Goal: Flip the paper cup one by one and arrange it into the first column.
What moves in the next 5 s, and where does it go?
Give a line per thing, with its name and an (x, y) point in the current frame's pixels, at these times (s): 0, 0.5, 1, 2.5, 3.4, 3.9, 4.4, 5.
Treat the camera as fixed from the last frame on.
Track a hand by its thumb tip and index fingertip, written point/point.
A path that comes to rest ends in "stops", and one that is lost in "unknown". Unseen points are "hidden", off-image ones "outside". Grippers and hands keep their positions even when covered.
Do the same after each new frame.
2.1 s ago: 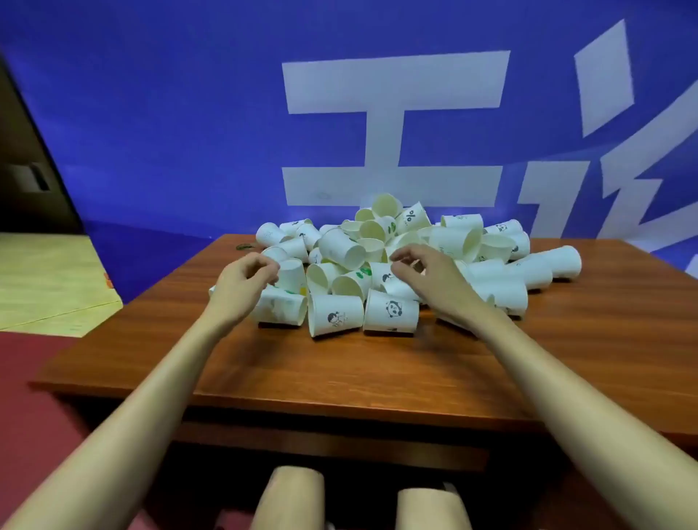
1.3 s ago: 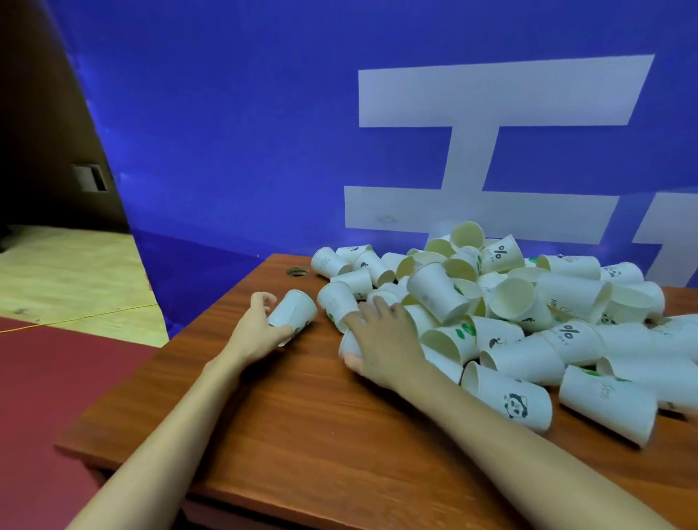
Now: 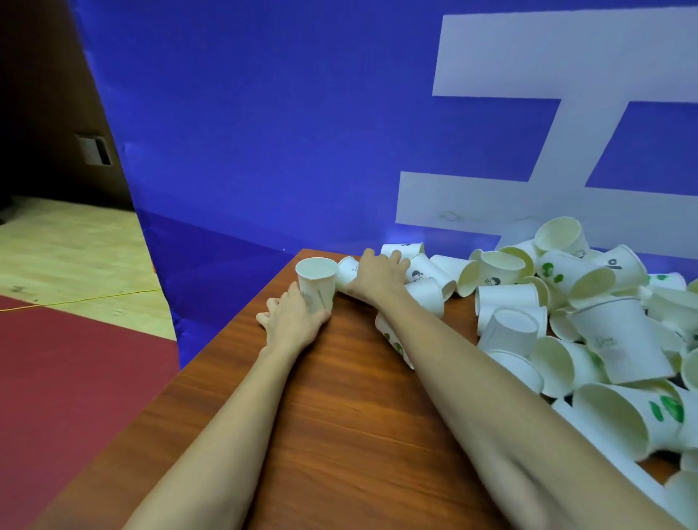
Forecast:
white paper cup: (316, 284) (317, 283) (321, 268) (327, 261) stops
white paper cup with faint print: (349, 274) (378, 225) (344, 301) (321, 292) stops
white paper cup with bear print: (423, 297) (423, 297) (423, 297) (406, 302) (306, 336) (307, 326) (292, 335) (302, 320)
white paper cup with green print: (393, 337) (393, 337) (393, 337) (393, 337) (393, 337) (444, 339) (387, 339) (327, 392)
left hand: (329, 306)/(304, 294) (319, 298)/(286, 280) (315, 298)/(310, 286) (282, 282)/(293, 284) (309, 362)/(280, 308) (328, 349)/(284, 300) (269, 310)/(264, 303) (319, 348)/(291, 312)
right hand: (352, 280)/(367, 265) (363, 243)/(393, 223) (323, 315)/(350, 293) (422, 292)/(439, 267) (324, 332)/(303, 323) (434, 306)/(434, 292) (383, 314)/(378, 322) (336, 392)/(333, 397)

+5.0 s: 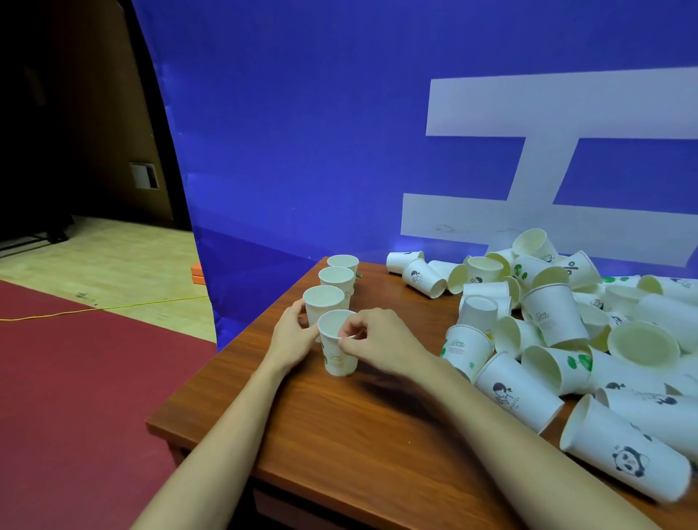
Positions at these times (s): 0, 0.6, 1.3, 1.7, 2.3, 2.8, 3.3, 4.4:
white paper cup with green print: (338, 342) (304, 337) (301, 334) (307, 335) stops
white paper cup with green lotus leaves: (466, 352) (466, 352) (466, 352) (457, 379) (397, 398) (317, 399) (292, 368) (296, 373)
white paper cup with small yellow print: (478, 315) (478, 315) (478, 315) (478, 315) (478, 315) (478, 315) (478, 315) (467, 330)
left hand: (334, 320)/(315, 297) (285, 301)/(305, 305) (268, 297)/(294, 299) (239, 303)/(248, 292) (398, 400)/(391, 359) (325, 394)/(294, 384) (295, 372)/(281, 361) (390, 375)/(393, 370)
right hand: (344, 341)/(342, 345) (306, 336)/(300, 340) (414, 309)/(415, 294) (428, 326)/(426, 315) (399, 337)/(382, 333) (396, 358)/(386, 357) (396, 363)/(383, 366) (470, 313)/(472, 295)

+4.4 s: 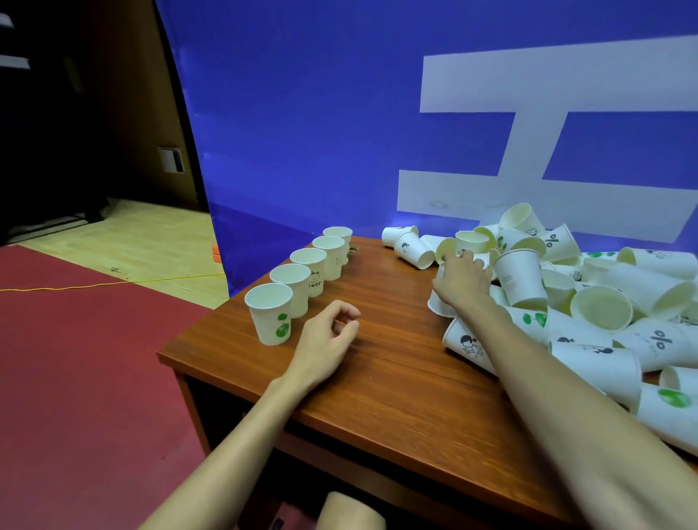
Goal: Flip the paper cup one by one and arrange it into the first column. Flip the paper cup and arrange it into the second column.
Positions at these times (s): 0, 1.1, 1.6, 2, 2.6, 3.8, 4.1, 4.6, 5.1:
white paper cup with small yellow print: (443, 294) (369, 290) (359, 306) (353, 324) (271, 364) (246, 329) stops
left hand: (357, 321)/(361, 317) (358, 289)/(325, 277) (373, 309)/(343, 274) (365, 331)/(349, 296) (286, 376)/(271, 335) (260, 334)/(240, 306) (272, 339)/(224, 296) (255, 277)/(233, 252) (356, 313)/(361, 298)
right hand: (445, 277)/(450, 262) (377, 305)/(389, 291) (367, 334)/(365, 305) (386, 333)/(371, 311) (386, 334)/(368, 324) (386, 336)/(368, 325) (385, 336)/(368, 325) (392, 317)/(382, 294) (446, 340)/(442, 302)

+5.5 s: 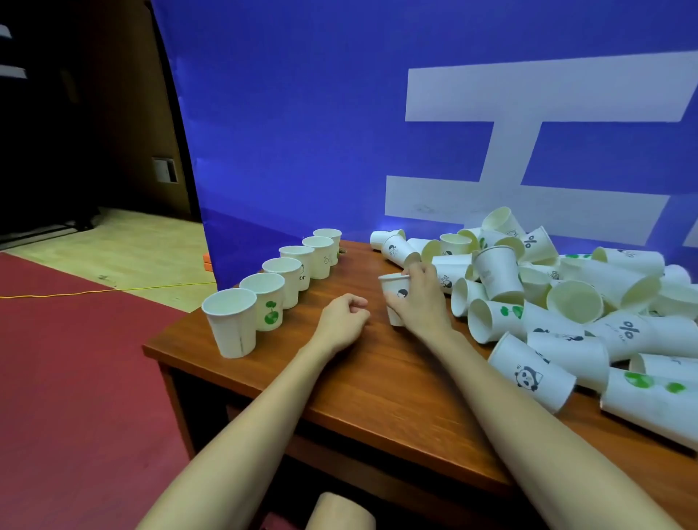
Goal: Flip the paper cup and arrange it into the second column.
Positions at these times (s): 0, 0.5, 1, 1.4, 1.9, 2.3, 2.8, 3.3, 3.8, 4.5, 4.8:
white paper cup with girl drawing: (396, 298) (373, 259) (354, 244) (353, 242) (351, 242) (354, 233) stops
white paper cup with girl drawing: (400, 251) (400, 251) (400, 251) (400, 251) (400, 251) (394, 246) (400, 227) (367, 256) (361, 262) (351, 251) (351, 249)
left hand: (368, 312)/(368, 305) (357, 277)/(364, 281) (343, 267)/(350, 263) (346, 268)/(352, 263) (346, 267)/(352, 264) (344, 265)/(353, 260) (352, 264)/(357, 259) (362, 257)/(357, 236) (364, 259)/(353, 235) (360, 266)/(343, 239) (361, 266)/(351, 237)
right hand: (390, 292)/(403, 278) (366, 267)/(388, 244) (349, 257)/(364, 249) (347, 259)/(362, 251) (348, 262)/(367, 245) (391, 255)/(402, 233) (393, 246)/(422, 226) (355, 273)/(366, 258) (367, 277)/(377, 259) (370, 278)/(372, 261) (379, 274)/(380, 259)

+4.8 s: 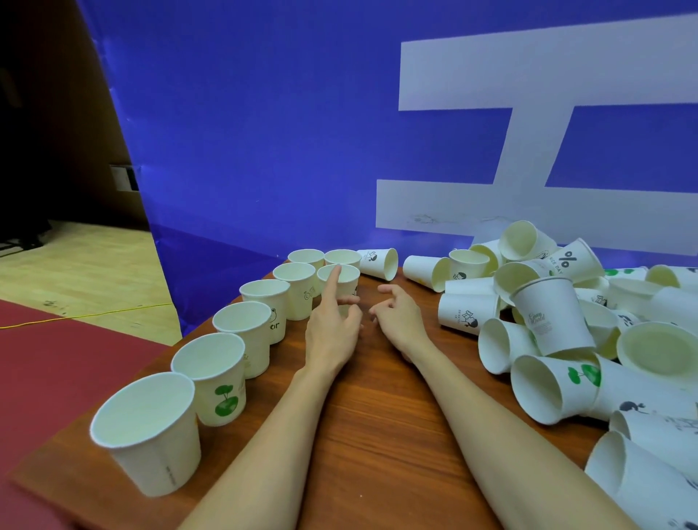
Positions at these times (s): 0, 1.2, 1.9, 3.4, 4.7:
white paper cup with black drawing: (377, 263) (390, 265) (394, 311) (350, 336) hidden
left hand: (355, 303)/(339, 264) (370, 302)/(379, 319) (387, 310)/(384, 281) (364, 314)/(370, 295) (369, 292)/(375, 283)
right hand: (378, 308)/(377, 288) (411, 258)/(403, 259) (416, 296)/(410, 308) (399, 326)/(379, 314) (436, 263)/(433, 242)

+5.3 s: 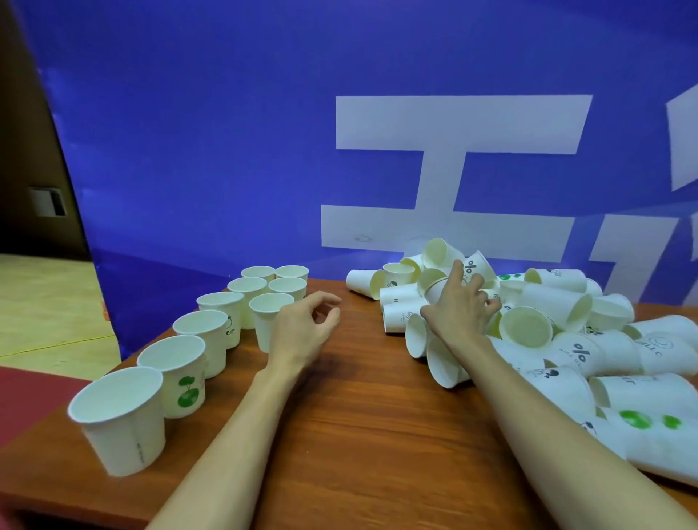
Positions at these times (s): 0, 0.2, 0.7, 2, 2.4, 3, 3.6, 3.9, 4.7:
white paper cup with black drawing: (268, 318) (268, 318) (268, 318) (273, 306) (282, 312) stops
white paper cup with green leaves and text: (443, 293) (433, 285) (360, 304) (342, 333) (329, 336) (295, 359) (277, 355) (262, 348) (262, 348)
white paper cup: (419, 334) (419, 334) (419, 334) (419, 334) (419, 334) (419, 334) (419, 334) (419, 334) (374, 339)
left hand: (336, 309)/(342, 302) (339, 309)/(344, 302) (329, 296)/(340, 286) (298, 294)/(306, 317) (345, 308)/(343, 311) (304, 340)/(306, 328) (286, 324)/(282, 307) (334, 327)/(340, 321) (376, 361)/(369, 312)
right hand: (431, 311)/(459, 267) (418, 296)/(446, 253) (345, 314)/(368, 277) (327, 339)/(353, 297) (324, 356)/(356, 298) (343, 358)/(343, 321) (351, 351)/(343, 322) (384, 331)/(379, 302) (383, 322)/(366, 293)

